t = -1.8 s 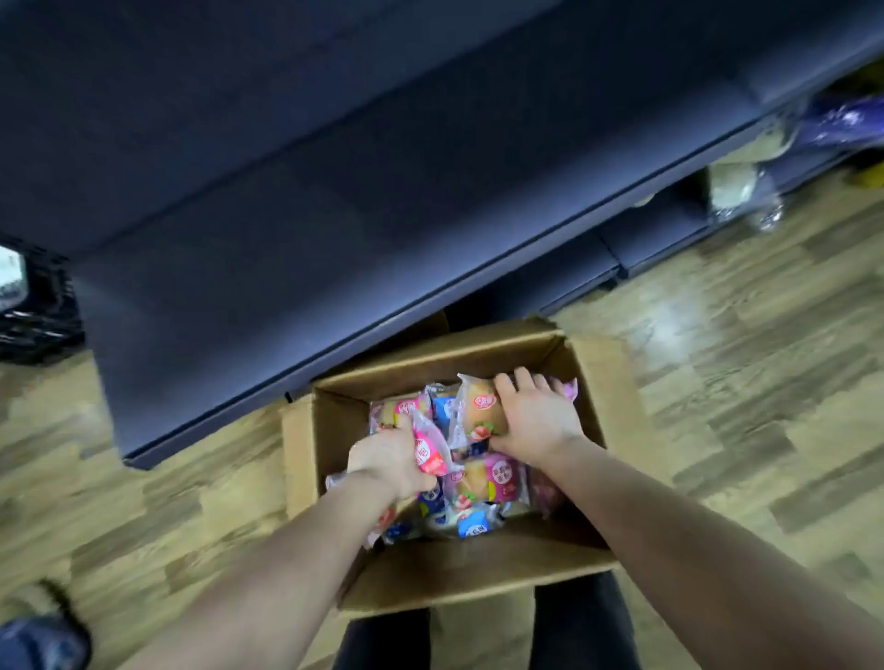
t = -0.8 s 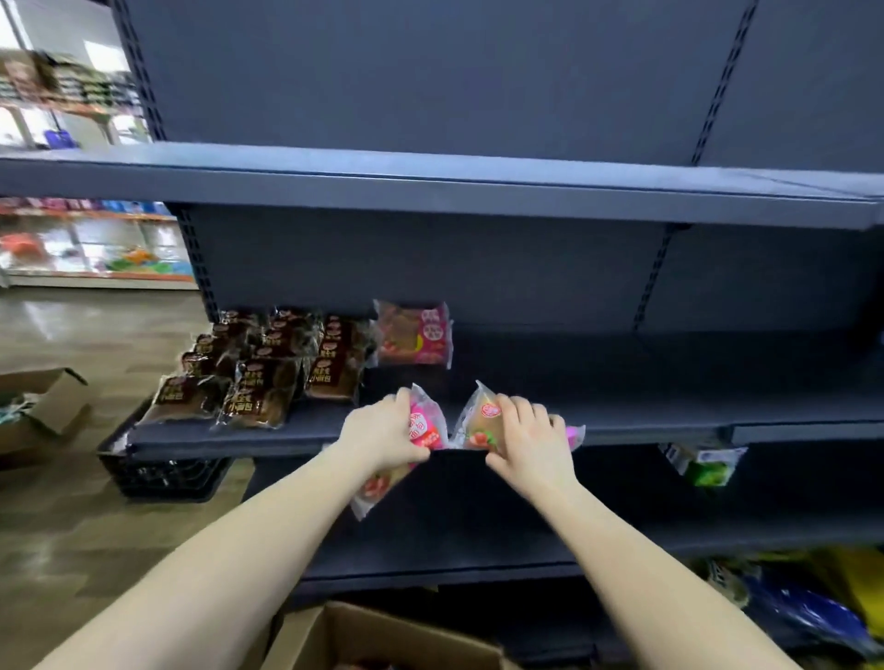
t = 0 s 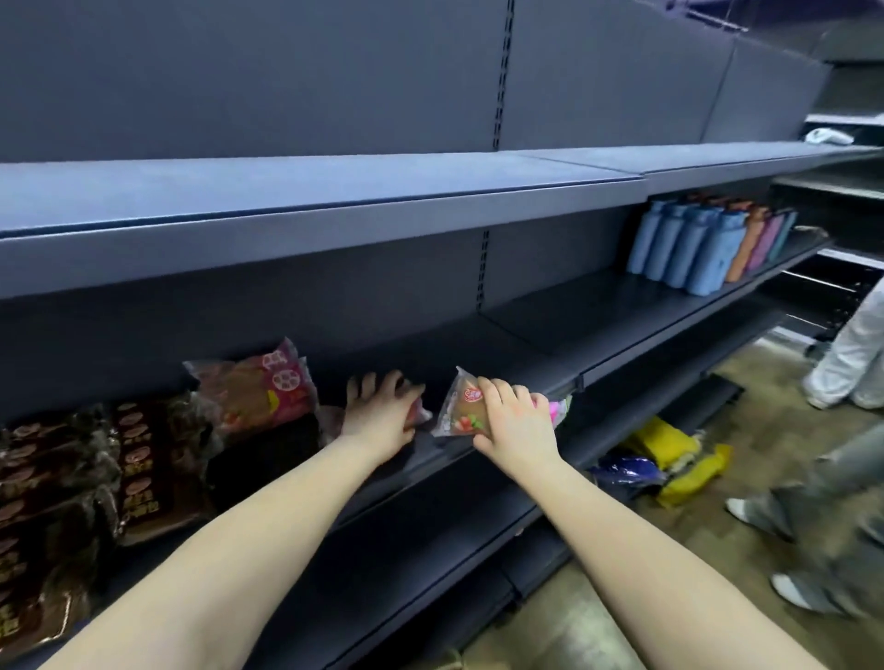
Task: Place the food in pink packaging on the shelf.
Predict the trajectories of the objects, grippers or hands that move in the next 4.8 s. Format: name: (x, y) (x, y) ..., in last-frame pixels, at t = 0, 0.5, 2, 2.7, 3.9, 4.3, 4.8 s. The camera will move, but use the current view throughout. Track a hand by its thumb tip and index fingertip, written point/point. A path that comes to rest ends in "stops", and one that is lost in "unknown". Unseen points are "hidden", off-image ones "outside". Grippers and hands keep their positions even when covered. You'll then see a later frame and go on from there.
pink bread packet: (373, 419) (364, 422) (406, 415) (406, 415) (413, 411) (429, 442) (353, 438)
pink bread packet: (495, 409) (442, 393) (279, 418) (265, 423) stops
left hand: (413, 426)/(421, 379) (387, 429)/(365, 377) (206, 474)/(171, 434) (205, 475)/(170, 434) (425, 443)/(404, 382) (438, 475)/(434, 411) (354, 470)/(361, 387)
right hand: (483, 453)/(488, 394) (432, 448)/(438, 385) (265, 444)/(248, 388) (237, 462)/(224, 394) (472, 460)/(479, 409) (449, 465)/(458, 394) (381, 454)/(376, 398)

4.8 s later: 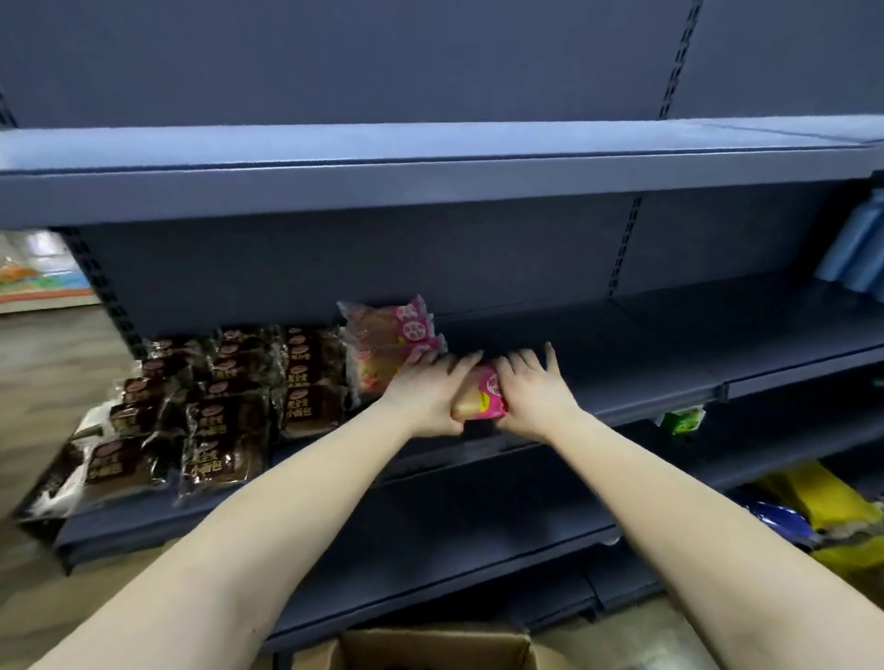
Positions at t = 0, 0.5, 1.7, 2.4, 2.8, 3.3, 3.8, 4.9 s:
pink bread packet: (467, 392) (385, 395) (391, 405) (399, 403) stops
left hand: (464, 420)/(482, 346) (363, 420)/(356, 349) (380, 436)/(330, 364) (414, 628)/(408, 583) outside outside outside outside
right hand: (490, 412)/(493, 360) (408, 415)/(412, 349) (409, 419)/(412, 369) (459, 556)/(471, 534) outside outside outside outside

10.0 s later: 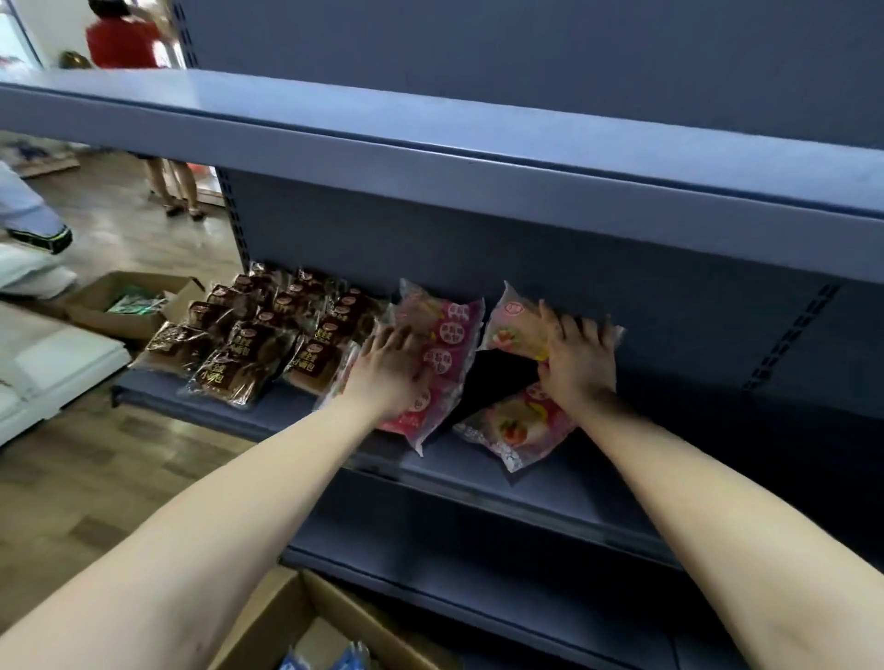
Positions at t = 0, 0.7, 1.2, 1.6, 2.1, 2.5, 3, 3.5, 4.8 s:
pink bread packet: (522, 426) (522, 426) (522, 426) (522, 426) (522, 426) (522, 426) (536, 421) (554, 429) (519, 362)
left hand: (427, 364)/(418, 330) (459, 326)/(445, 307) (455, 328)/(444, 304) (377, 362)/(366, 321) (377, 414)/(358, 365) (389, 410)/(368, 358) (529, 419)/(523, 356) (565, 471)/(552, 395) (468, 385)/(448, 337)
right hand: (545, 360)/(548, 298) (534, 352)/(522, 304) (511, 345)/(515, 289) (436, 351)/(437, 304) (395, 424)/(402, 361) (411, 410)/(415, 362) (566, 392)/(569, 361) (594, 441)/(607, 391) (541, 379)/(539, 346)

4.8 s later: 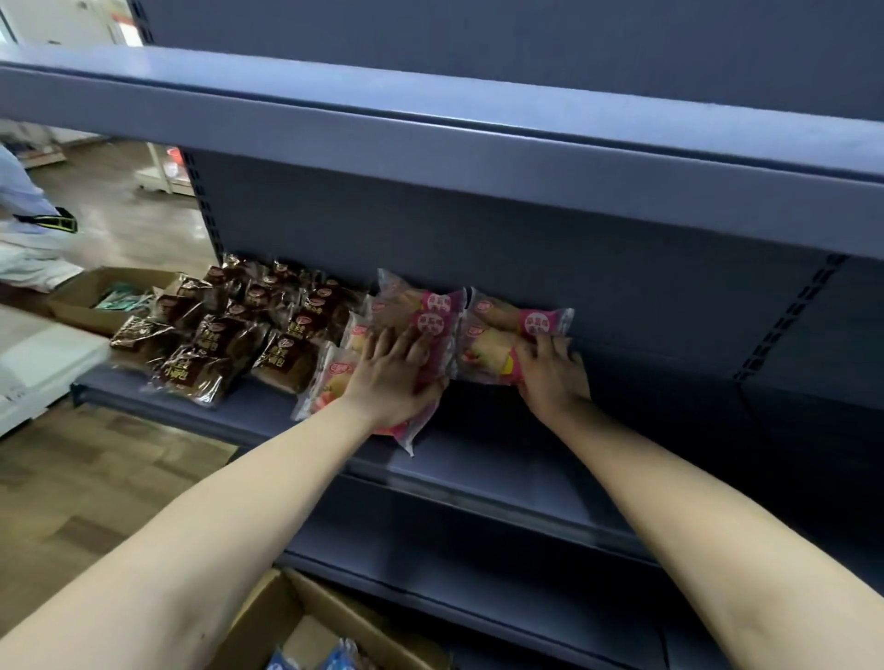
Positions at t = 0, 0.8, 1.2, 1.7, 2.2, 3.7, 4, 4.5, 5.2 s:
pink bread packet: hidden hidden hidden outside outside outside outside (81, 505) (562, 368)
blue bread packet: outside outside outside outside outside (266, 642) (149, 558) (184, 361) (701, 387)
left hand: (445, 380)/(426, 329) (407, 390)/(388, 332) (282, 407)/(250, 356) (219, 602)/(195, 564) outside outside outside (113, 517)/(82, 493) (573, 393)/(573, 330)
right hand: (523, 372)/(521, 337) (449, 344)/(459, 297) (301, 363)/(312, 358) (232, 575)/(229, 546) outside outside/(286, 626) (161, 596)/(184, 523) (210, 402)/(238, 329) (663, 405)/(721, 358)

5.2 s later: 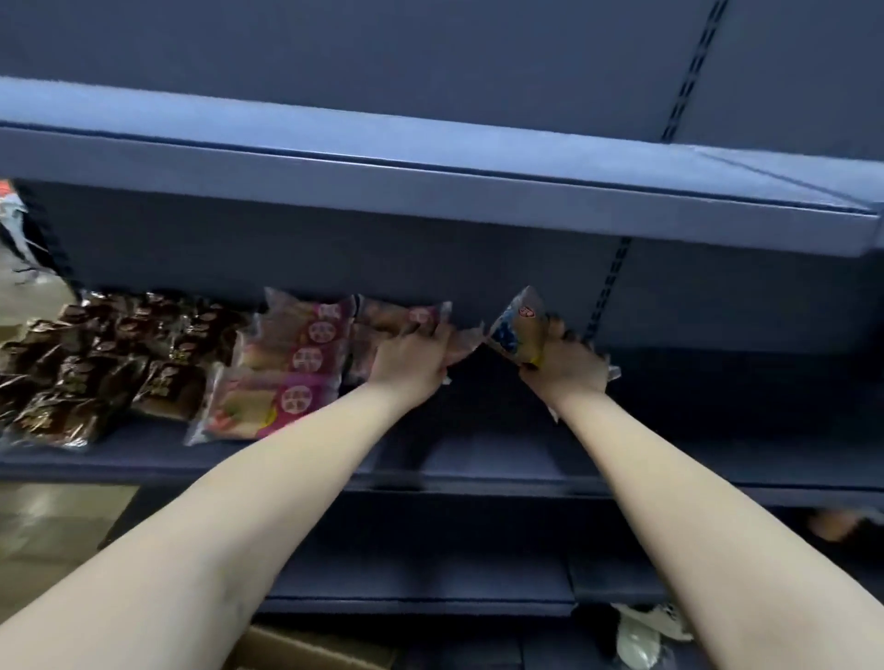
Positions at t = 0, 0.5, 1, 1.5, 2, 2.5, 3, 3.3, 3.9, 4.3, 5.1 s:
pink bread packet: (435, 348) (465, 413) (473, 413) (451, 422) (433, 356) (408, 412) (417, 384) (391, 382) (397, 370) stops
blue bread packet: (541, 345) (574, 401) (588, 411) (588, 411) (588, 411) (588, 411) (588, 411) (588, 411) (588, 411) (588, 411) (576, 408)
left hand: (450, 369)/(442, 316) (510, 448)/(500, 389) (480, 421)/(459, 367) (433, 430)/(422, 389) (447, 373)/(436, 361) (425, 404)/(421, 347) (361, 365)/(335, 319) (340, 387)/(316, 346) (343, 393)/(321, 351) (356, 389)/(341, 344) (555, 408)/(547, 367)
right hand: (520, 366)/(555, 322) (539, 407)/(579, 366) (501, 377)/(521, 339) (433, 443)/(458, 382) (435, 374)/(476, 322) (466, 430)/(429, 359) (432, 414)/(449, 351) (388, 414)/(407, 348) (359, 389)/(371, 345) (401, 391)/(410, 349) (560, 420)/(603, 378)

